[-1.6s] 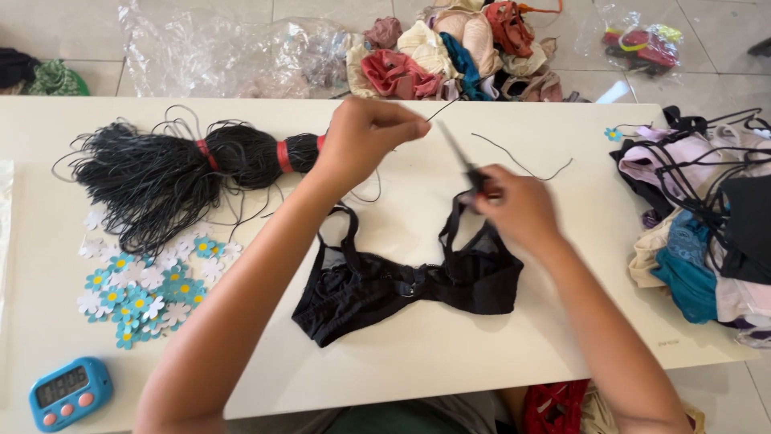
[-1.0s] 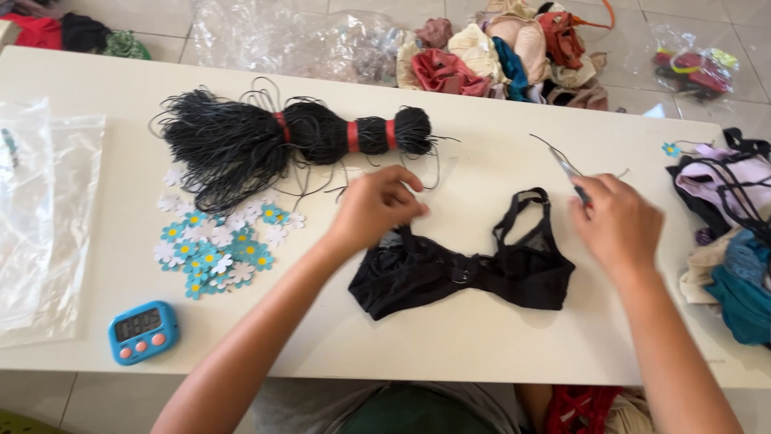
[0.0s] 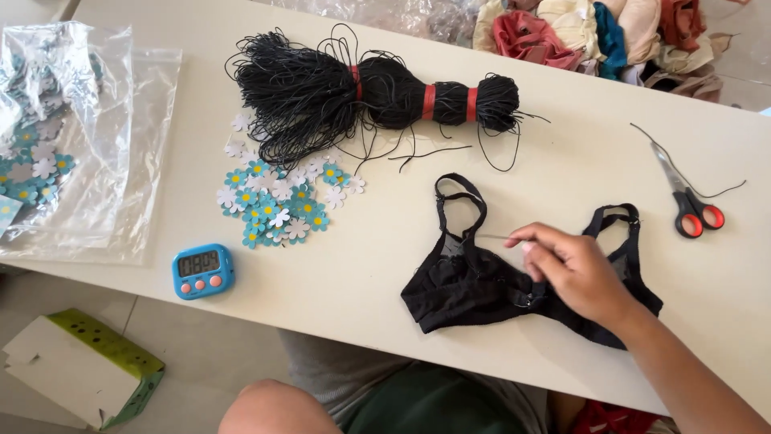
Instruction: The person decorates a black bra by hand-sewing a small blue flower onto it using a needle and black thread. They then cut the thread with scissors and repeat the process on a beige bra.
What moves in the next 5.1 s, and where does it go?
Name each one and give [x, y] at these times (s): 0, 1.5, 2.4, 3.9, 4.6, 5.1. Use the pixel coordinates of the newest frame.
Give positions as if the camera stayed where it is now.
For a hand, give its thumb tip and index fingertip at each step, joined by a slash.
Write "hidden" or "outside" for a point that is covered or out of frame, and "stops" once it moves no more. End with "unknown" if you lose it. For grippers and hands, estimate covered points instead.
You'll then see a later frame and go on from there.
black bra: [525, 295] [525, 295] [525, 295] [525, 295] [536, 279] [530, 290]
small blue flower: hidden [485, 158] [491, 173] [492, 205] [428, 225] [453, 191]
short piece of black thread: [496, 237] [500, 179] [502, 167] [513, 193] [447, 201] [460, 154]
right hand: [528, 248]/[506, 246] [512, 184]/[508, 177] [511, 169]/[504, 179] [522, 153]/[514, 162] [467, 216]/[489, 207] [484, 204]/[495, 189]

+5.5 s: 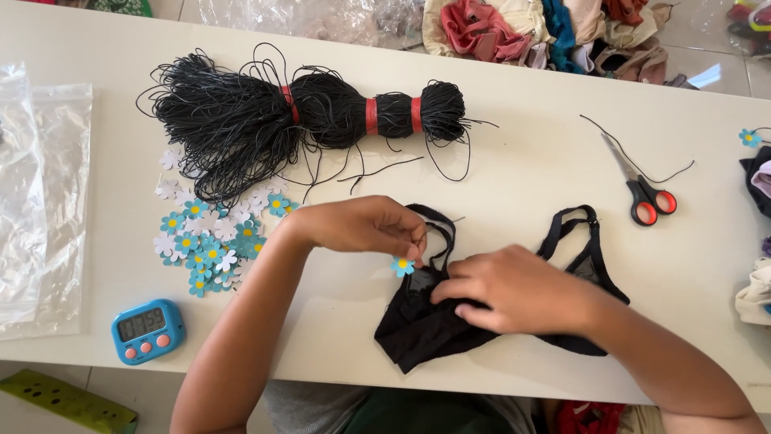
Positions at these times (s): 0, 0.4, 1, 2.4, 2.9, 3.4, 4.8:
black bra: [492, 311] [510, 304] [501, 305] [483, 291] stops
small blue flower: [402, 265] [404, 251] [407, 242] [378, 209] [407, 205] [401, 209] [406, 255]
short piece of black thread: [431, 239] [428, 212] [427, 203] [387, 191] [407, 180] [403, 181] [435, 209]
left hand: [420, 257]/[419, 263] [416, 238]/[409, 249] [425, 230]/[419, 236] [386, 199]/[383, 196] [407, 194]/[404, 190] [407, 198]/[404, 194] [417, 250]/[422, 242]
right hand: [459, 305]/[447, 300] [499, 352]/[516, 347] [490, 273]/[485, 264] [437, 208]/[429, 207] [433, 223]/[417, 218] [430, 225]/[424, 229] [448, 202]/[443, 198]

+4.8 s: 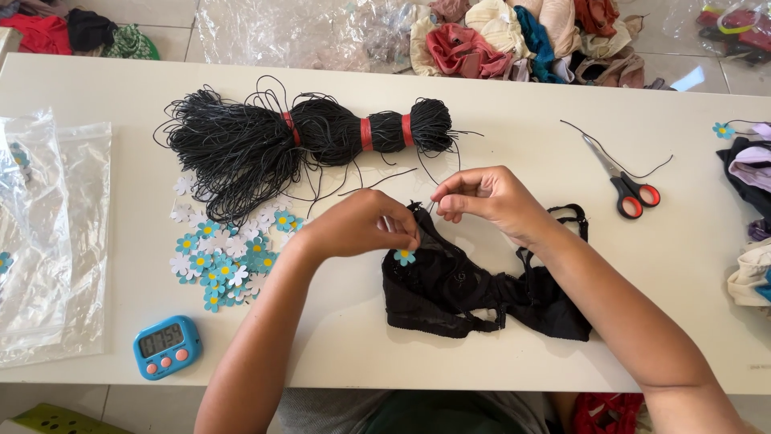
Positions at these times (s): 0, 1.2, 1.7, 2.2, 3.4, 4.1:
small blue flower: [405, 256] hidden [420, 242] [422, 242] [422, 240] [434, 244]
short piece of black thread: [429, 211] [436, 196] [439, 201] [436, 201] [434, 208] [434, 209]
left hand: [415, 250]/[420, 243] [424, 196]/[430, 183] [435, 205]/[436, 199] [433, 208]/[432, 190] [433, 202]/[428, 202] [433, 207]/[431, 203]

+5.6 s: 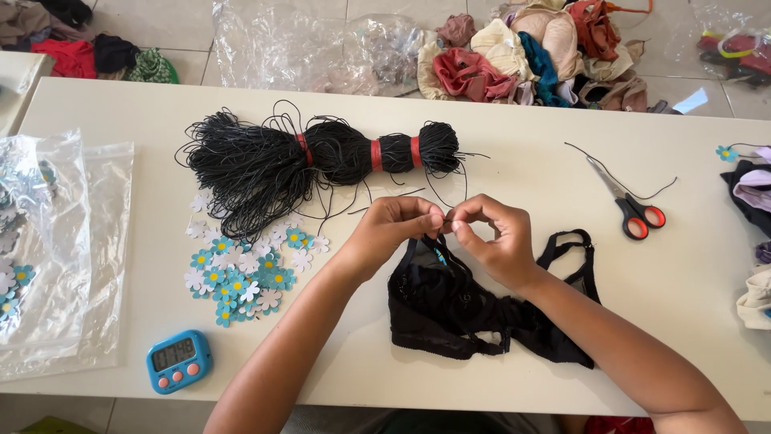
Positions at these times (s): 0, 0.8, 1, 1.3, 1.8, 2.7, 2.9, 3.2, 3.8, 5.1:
left hand: [443, 218]/[445, 221] [440, 213]/[441, 212] [449, 221]/[449, 216] [457, 222]/[453, 212] [448, 225]/[450, 214] [450, 227]/[451, 215] [446, 223]/[451, 215] [445, 225]/[444, 219] [446, 227]/[443, 211] [453, 232]/[452, 222]

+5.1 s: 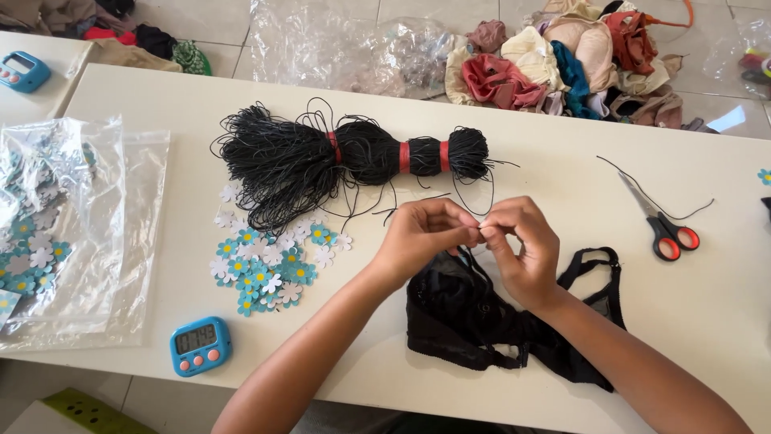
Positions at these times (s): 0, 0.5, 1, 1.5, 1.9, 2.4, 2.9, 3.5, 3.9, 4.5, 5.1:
short piece of black thread: [477, 231] [472, 231] [471, 233] [470, 232] [471, 230] [468, 231] [468, 224] [472, 221] [470, 222] [462, 224] [461, 230]
left hand: [474, 234]/[474, 223] [476, 233]/[473, 225] [469, 233]/[471, 224] [466, 227]/[468, 217] [468, 225]/[470, 221] [467, 224]/[461, 224] [463, 223]/[463, 221] [470, 223]/[471, 220] [463, 213]/[468, 219] [456, 215]/[463, 223] [453, 223]/[459, 221]
right hand: [488, 220]/[483, 226] [479, 219]/[475, 225] [473, 219]/[472, 218] [474, 220]/[471, 221] [478, 222]/[470, 226] [466, 230]/[464, 228] [472, 220]/[471, 218] [474, 218]/[472, 224] [481, 221]/[479, 227] [470, 224]/[467, 234] [466, 228]/[460, 236]

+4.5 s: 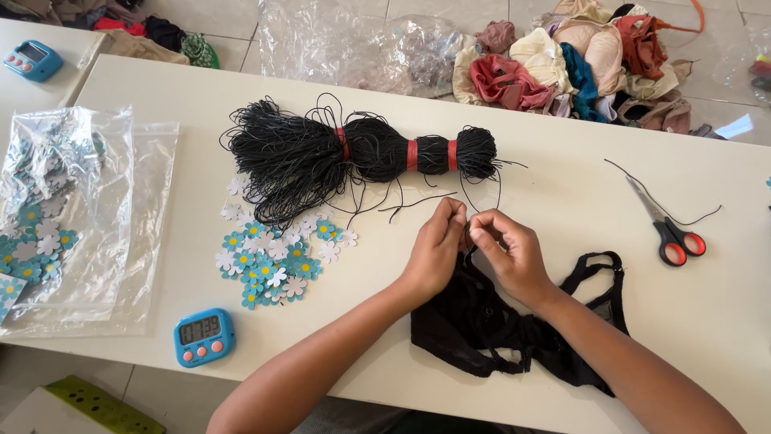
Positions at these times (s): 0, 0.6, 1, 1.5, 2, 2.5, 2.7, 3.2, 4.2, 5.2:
black bra: [512, 325] [512, 329] [514, 335] [513, 338] [515, 336] [511, 336] [511, 337] [518, 337] stops
short piece of black thread: [467, 227] [466, 233] [474, 227] [484, 229] [478, 225] [477, 226] [477, 228] [478, 227] [472, 227] [468, 230]
left hand: [461, 217]/[468, 225] [458, 225]/[464, 224] [462, 220]/[470, 224] [488, 235]/[488, 228] [474, 219]/[481, 220] [474, 224]/[478, 226] [473, 228]/[477, 230] [472, 224]/[470, 226] [468, 220]/[469, 225] [463, 223]/[463, 228]
right hand: [475, 227]/[472, 237] [471, 231]/[465, 239] [486, 224]/[477, 229] [492, 218]/[486, 226] [487, 225]/[486, 217] [483, 219]/[479, 220] [483, 217]/[479, 221] [486, 220]/[481, 226] [465, 239]/[475, 223] [493, 227]/[479, 220]

